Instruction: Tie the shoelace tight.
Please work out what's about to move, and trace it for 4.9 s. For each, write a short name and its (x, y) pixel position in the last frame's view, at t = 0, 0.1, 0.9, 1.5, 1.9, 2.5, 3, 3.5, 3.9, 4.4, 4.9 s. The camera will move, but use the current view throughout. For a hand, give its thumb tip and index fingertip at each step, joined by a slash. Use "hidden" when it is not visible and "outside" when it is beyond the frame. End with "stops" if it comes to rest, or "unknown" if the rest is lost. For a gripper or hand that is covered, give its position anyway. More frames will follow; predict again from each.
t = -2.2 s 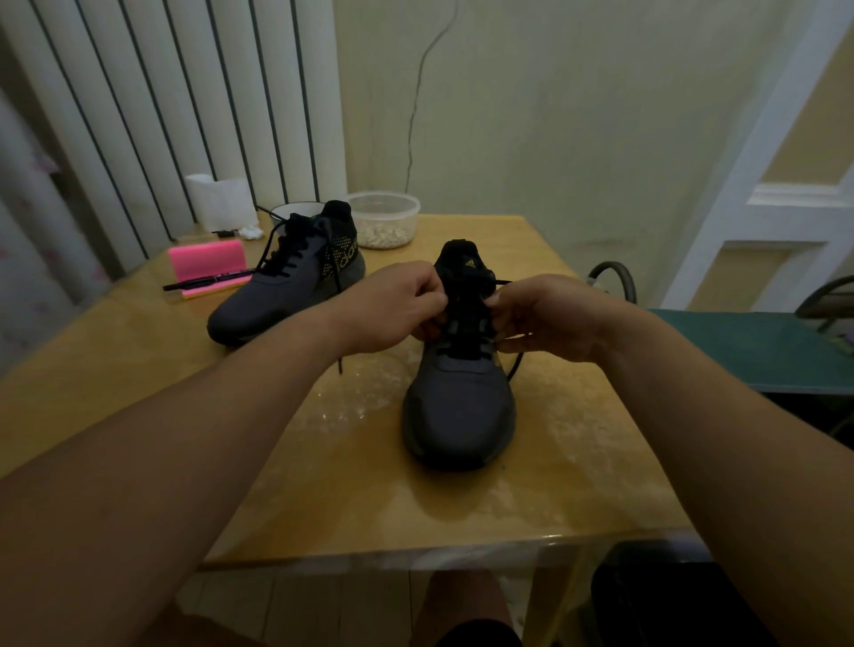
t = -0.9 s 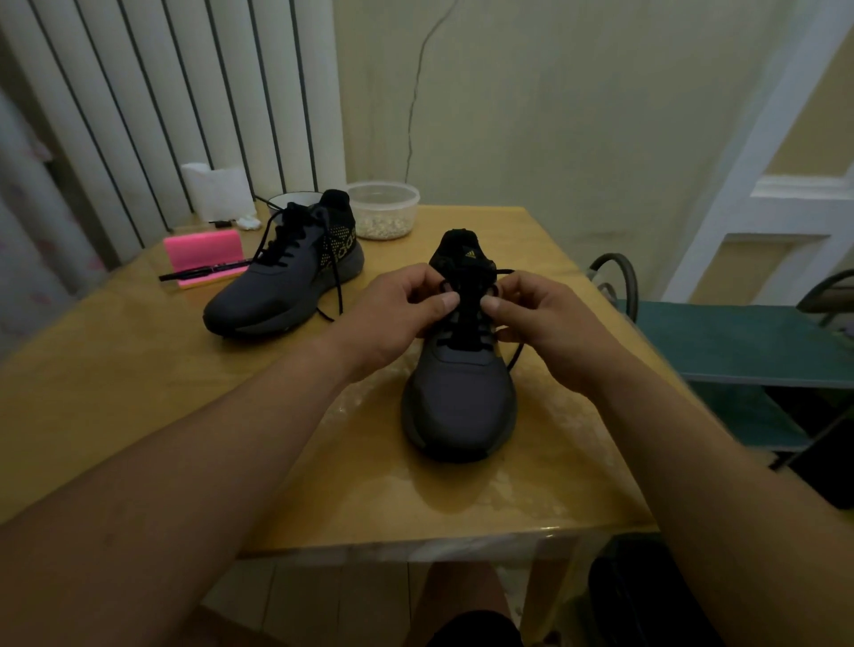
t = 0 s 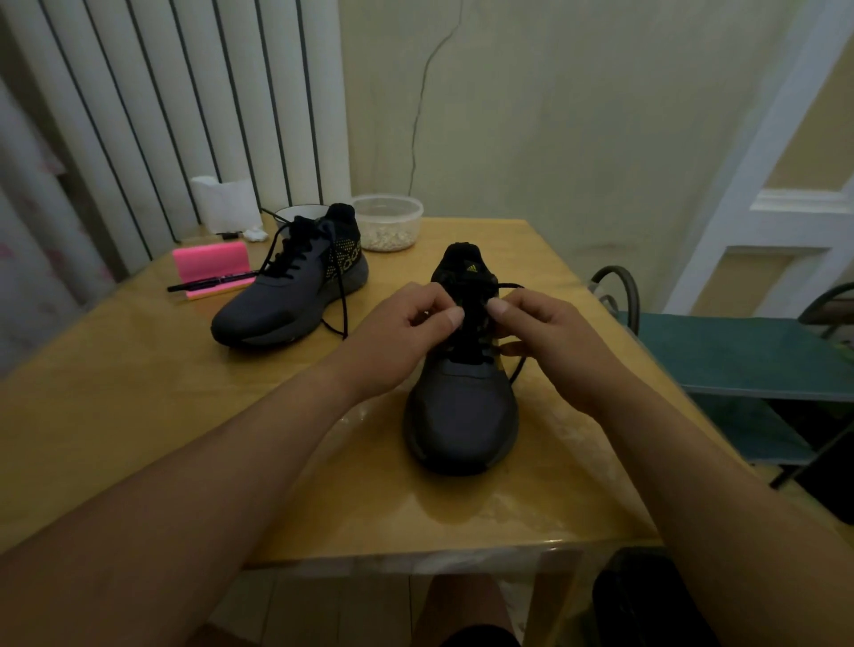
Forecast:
left hand: (456, 316)/(453, 326) (458, 315)/(447, 323) (445, 305)/(441, 311) (454, 292)/(452, 289) (439, 273)/(434, 282) (442, 268)/(431, 280) (446, 280)/(439, 288) (442, 277)/(436, 289) (446, 279)/(442, 290) (447, 278)/(441, 289) (448, 306)/(454, 302)
right hand: (492, 312)/(490, 327) (485, 317)/(494, 330) (500, 287)/(488, 301) (483, 293)/(486, 296) (497, 286)/(487, 301) (500, 280)/(498, 294) (491, 288)/(492, 298) (491, 293)/(492, 298) (510, 281)/(506, 293) (502, 287)/(497, 300) (494, 303)/(488, 299)

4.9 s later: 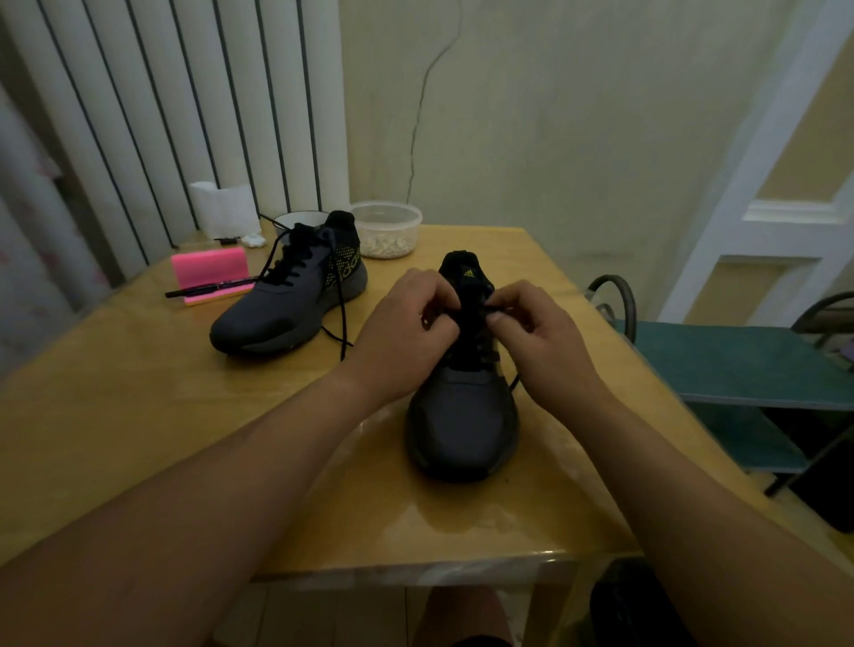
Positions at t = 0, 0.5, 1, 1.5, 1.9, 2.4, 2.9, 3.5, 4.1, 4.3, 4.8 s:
left hand: (449, 316)/(455, 311) (436, 291)/(439, 299) (427, 265)/(424, 274) (438, 298)/(435, 301) (417, 276)/(419, 284) (443, 292)/(439, 301) (424, 311)/(434, 293) (374, 297)/(366, 303) (446, 272)/(431, 310) (465, 271)/(444, 301) (444, 273)/(437, 305)
right hand: (495, 312)/(489, 309) (498, 295)/(496, 300) (510, 279)/(504, 292) (501, 308)/(495, 303) (510, 297)/(502, 303) (496, 306)/(495, 304) (506, 307)/(505, 293) (548, 305)/(549, 312) (506, 273)/(517, 302) (475, 271)/(490, 297) (495, 277)/(493, 303)

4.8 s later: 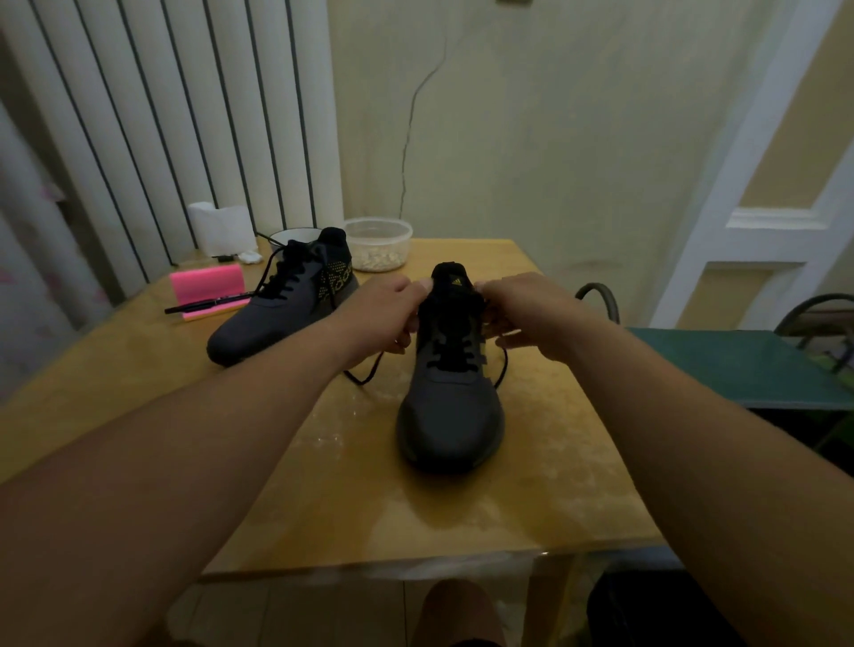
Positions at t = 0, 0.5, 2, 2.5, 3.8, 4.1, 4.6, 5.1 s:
left hand: (427, 285)/(422, 315) (449, 306)/(416, 315) (445, 325)/(422, 324) (442, 333)/(421, 324) (454, 352)/(437, 353) (445, 352)/(427, 363) (443, 332)/(428, 357) (434, 336)/(430, 353)
right hand: (475, 287)/(475, 312) (458, 310)/(479, 331) (456, 329)/(462, 335) (454, 340)/(468, 351) (459, 348)/(466, 349) (451, 355)/(463, 348) (452, 337)/(467, 350) (458, 338)/(459, 348)

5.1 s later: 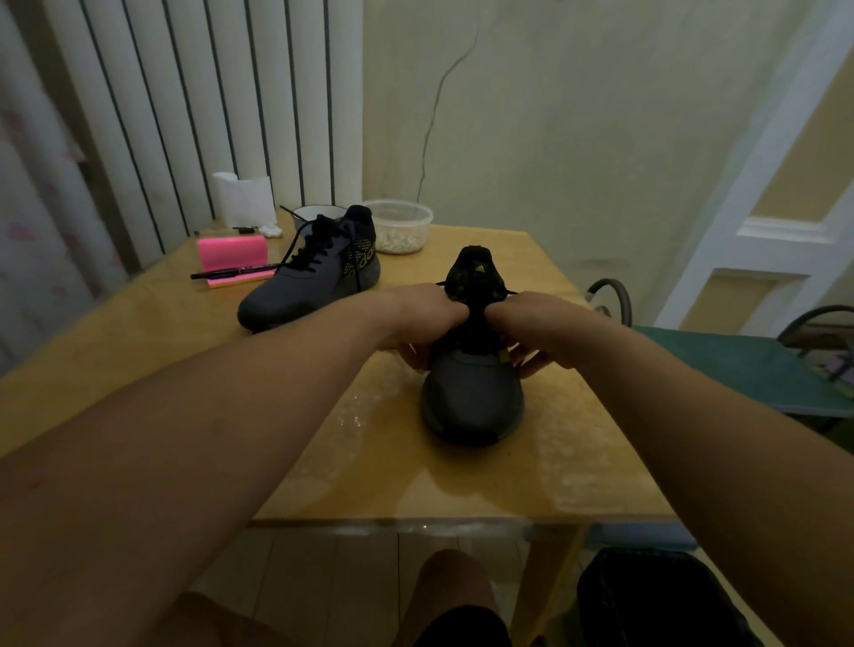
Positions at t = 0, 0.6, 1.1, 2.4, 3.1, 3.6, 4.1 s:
left hand: (462, 315)/(455, 332) (472, 341)/(458, 337) (478, 318)/(446, 332) (475, 289)/(454, 312) (474, 292)/(457, 302) (465, 287)/(460, 306) (456, 280)/(451, 308)
right hand: (484, 318)/(483, 329) (477, 346)/(480, 333) (498, 318)/(511, 335) (499, 298)/(510, 324) (516, 302)/(511, 326) (516, 295)/(518, 320) (522, 296)/(511, 325)

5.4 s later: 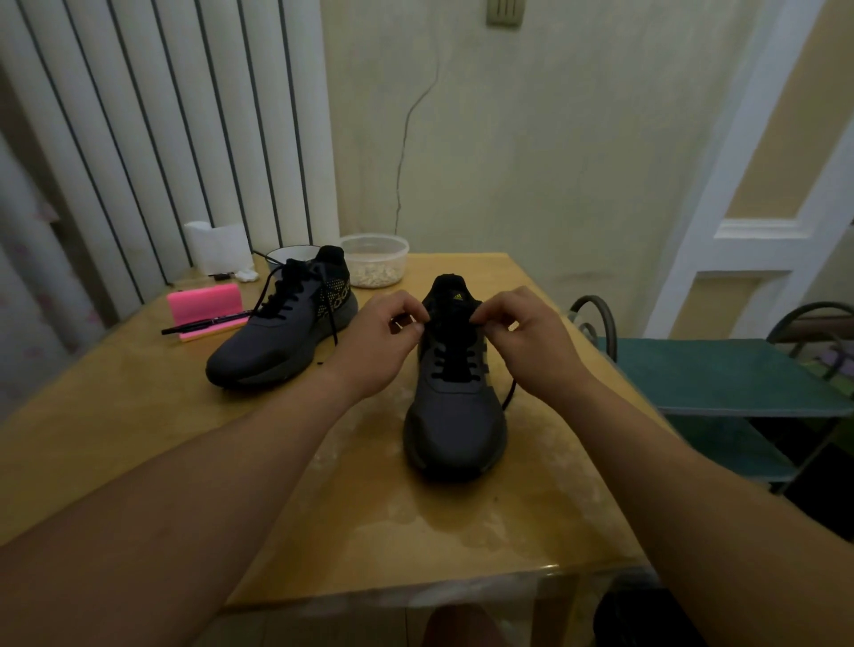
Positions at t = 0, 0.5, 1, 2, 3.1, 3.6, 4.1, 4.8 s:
dark gray sneaker with black laces: (454, 382) (453, 380) (453, 381) (453, 380) (453, 378) (456, 379) (456, 380) (457, 325)
left hand: (420, 322)/(426, 319) (396, 303)/(393, 316) (451, 329)/(423, 340) (452, 328)/(426, 342) (460, 334)/(420, 305) (436, 321)/(411, 302) (440, 334)/(404, 330) (439, 314)/(446, 299)
right hand: (487, 324)/(476, 314) (511, 312)/(512, 318) (463, 332)/(479, 340) (498, 302)/(497, 308) (462, 323)/(483, 329) (477, 326)/(487, 339) (465, 338)/(487, 349) (487, 319)/(470, 312)

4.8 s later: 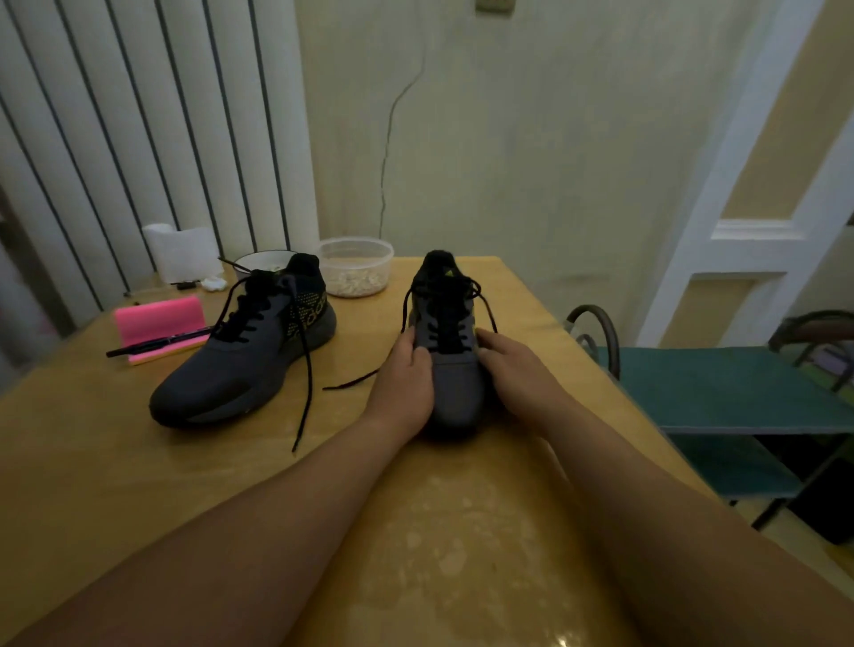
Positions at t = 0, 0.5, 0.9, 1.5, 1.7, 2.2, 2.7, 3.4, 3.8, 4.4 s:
dark gray sneaker with black laces: (248, 345) (248, 345) (248, 345) (248, 345) (248, 345) (259, 338) (262, 368) (273, 419) stops
left hand: (426, 334)/(434, 316) (434, 316)/(417, 333) (447, 320)/(419, 336) (441, 336)/(427, 298) (418, 340)/(414, 316) (227, 354)/(188, 338) (223, 374)/(214, 390) (243, 414)/(239, 418) (232, 407)/(238, 403) (241, 386)/(238, 386)
right hand: (480, 339)/(461, 330) (490, 347)/(469, 323) (485, 347)/(467, 318) (477, 334)/(467, 307) (495, 339)/(492, 320) (318, 354)/(310, 345) (262, 379)/(284, 365) (281, 396)/(295, 405) (303, 388)/(295, 383) (285, 383)/(297, 391)

